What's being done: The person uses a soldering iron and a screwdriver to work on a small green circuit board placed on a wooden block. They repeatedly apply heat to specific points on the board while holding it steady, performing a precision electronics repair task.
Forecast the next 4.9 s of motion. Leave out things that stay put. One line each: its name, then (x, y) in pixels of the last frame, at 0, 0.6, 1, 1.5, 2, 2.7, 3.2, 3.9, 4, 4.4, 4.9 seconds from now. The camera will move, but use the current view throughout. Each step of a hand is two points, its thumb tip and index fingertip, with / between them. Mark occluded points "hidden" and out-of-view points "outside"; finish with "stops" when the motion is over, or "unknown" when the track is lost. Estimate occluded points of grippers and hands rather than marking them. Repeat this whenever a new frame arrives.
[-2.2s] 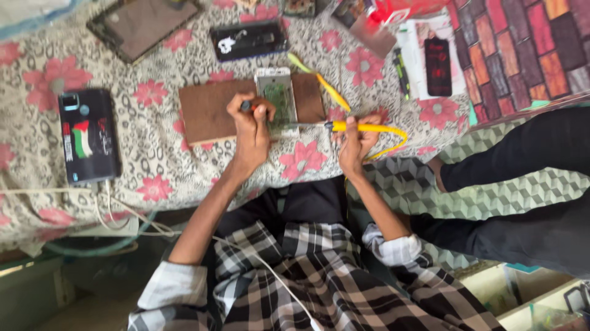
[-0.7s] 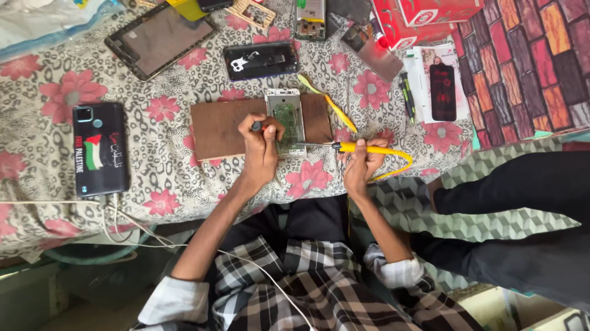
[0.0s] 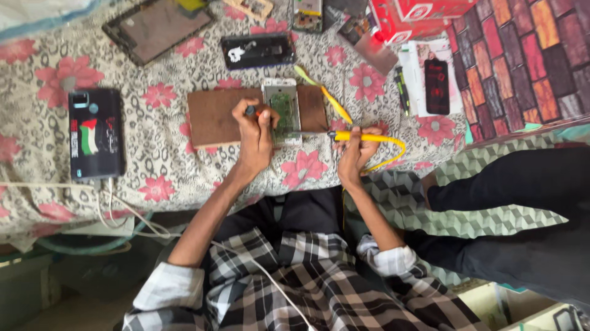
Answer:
left hand: (263, 112)/(256, 104) (263, 114)/(256, 103) (263, 116)/(255, 102) (267, 118)/(257, 105) (268, 118)/(259, 105) (266, 119)/(258, 106) (266, 117)/(257, 104) (267, 119)/(257, 107) (266, 118)/(258, 106) (266, 119)/(257, 107) (266, 124)/(259, 112)

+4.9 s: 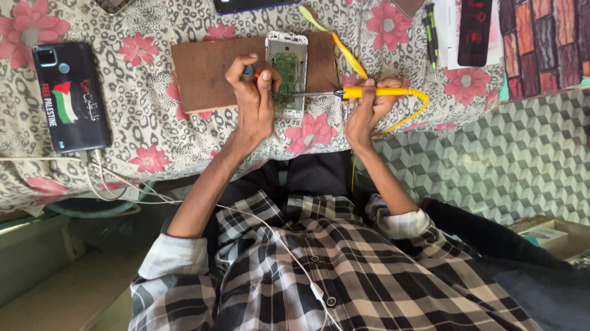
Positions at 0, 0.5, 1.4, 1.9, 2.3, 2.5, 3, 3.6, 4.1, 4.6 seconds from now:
black and orange screwdriver: (256, 75) (235, 61) (245, 44) (252, 71) (248, 70) (252, 65) (251, 70) (256, 71) stops
left hand: (263, 75)/(254, 61) (241, 58)/(231, 45) (250, 40)/(240, 25) (259, 68)/(249, 52) (255, 69)/(244, 49) (257, 67)/(246, 46) (258, 71)/(248, 52) (263, 71)/(253, 53) (264, 71)/(253, 57) (265, 72)/(254, 59)
right hand: (369, 84)/(376, 89) (371, 73)/(379, 78) (364, 71)/(371, 74) (362, 73)/(369, 76) (377, 74)/(376, 78) (380, 71)/(377, 76) (371, 74)/(369, 82) (369, 76)/(369, 82) (370, 77)/(374, 85) (369, 81)/(374, 87)

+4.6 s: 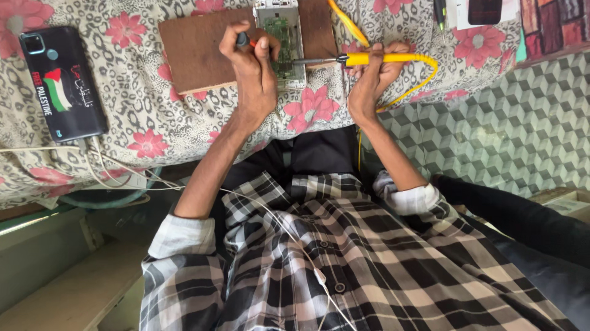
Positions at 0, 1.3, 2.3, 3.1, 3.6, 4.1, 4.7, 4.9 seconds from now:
black and orange screwdriver: (253, 44) (256, 42) (236, 39) (244, 44) stops
left hand: (261, 42)/(248, 27) (266, 39)/(252, 26) (241, 33)/(226, 18) (251, 46)/(237, 25) stops

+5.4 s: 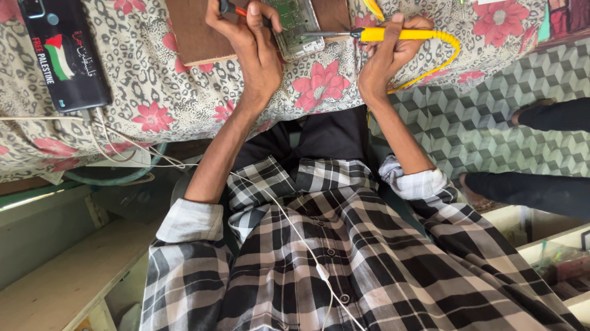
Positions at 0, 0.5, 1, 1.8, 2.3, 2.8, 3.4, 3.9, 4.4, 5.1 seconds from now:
opened white phone with green circuit board: (293, 17) (291, 14) (291, 15) (290, 10) (285, 3) outside outside (283, 3) stops

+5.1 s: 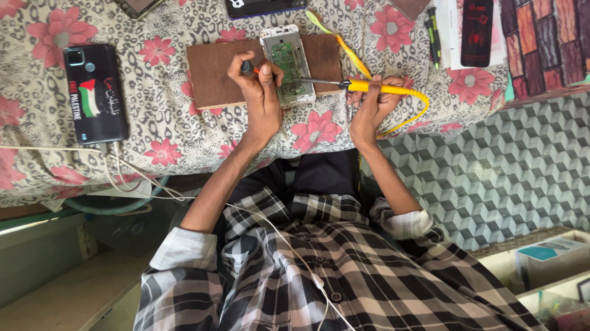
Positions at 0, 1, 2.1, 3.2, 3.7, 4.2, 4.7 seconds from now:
yellow soldering iron: (363, 86) (363, 91) (362, 95) (356, 100) (353, 98) (347, 81) (343, 70)
black and orange screwdriver: (255, 70) (255, 70) (258, 70) (259, 72) (271, 78) (260, 72) (261, 71)
left hand: (263, 67)/(255, 54) (264, 67)/(255, 54) (267, 69)/(257, 54) (266, 71)/(257, 57) (276, 73)/(268, 66) (268, 73)/(257, 56) (268, 69)/(256, 54)
right hand: (376, 77)/(378, 86) (376, 83)/(380, 89) (377, 90)/(381, 95) (372, 95)/(380, 101) (365, 94)/(374, 100) (352, 67)/(363, 74) (339, 53)/(351, 62)

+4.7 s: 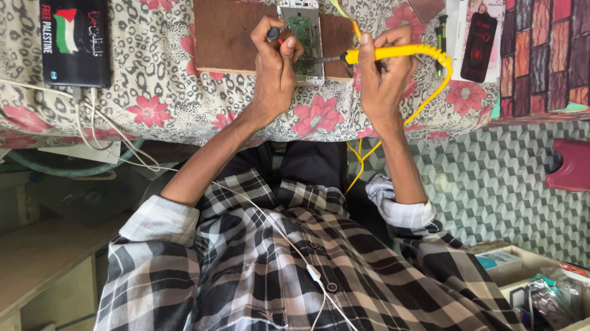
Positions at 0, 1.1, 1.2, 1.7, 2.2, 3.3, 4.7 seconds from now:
yellow soldering iron: (365, 55) (370, 36) (371, 37) (372, 44) (369, 60) (384, 66) (377, 76)
black and orange screwdriver: (280, 40) (286, 44) (284, 42) (284, 42) (282, 41) (278, 36) (254, 37)
left hand: (289, 40)/(278, 22) (293, 42)/(284, 27) (293, 41)/(283, 27) (291, 41)/(283, 26) (291, 38)/(279, 23) (287, 38)/(278, 20) (263, 38)/(251, 19)
right hand: (365, 36)/(374, 48) (370, 12)/(381, 27) (370, 15)/(380, 28) (373, 24)/(379, 37) (374, 42)/(377, 57) (410, 55)/(394, 68) (399, 66)/(390, 76)

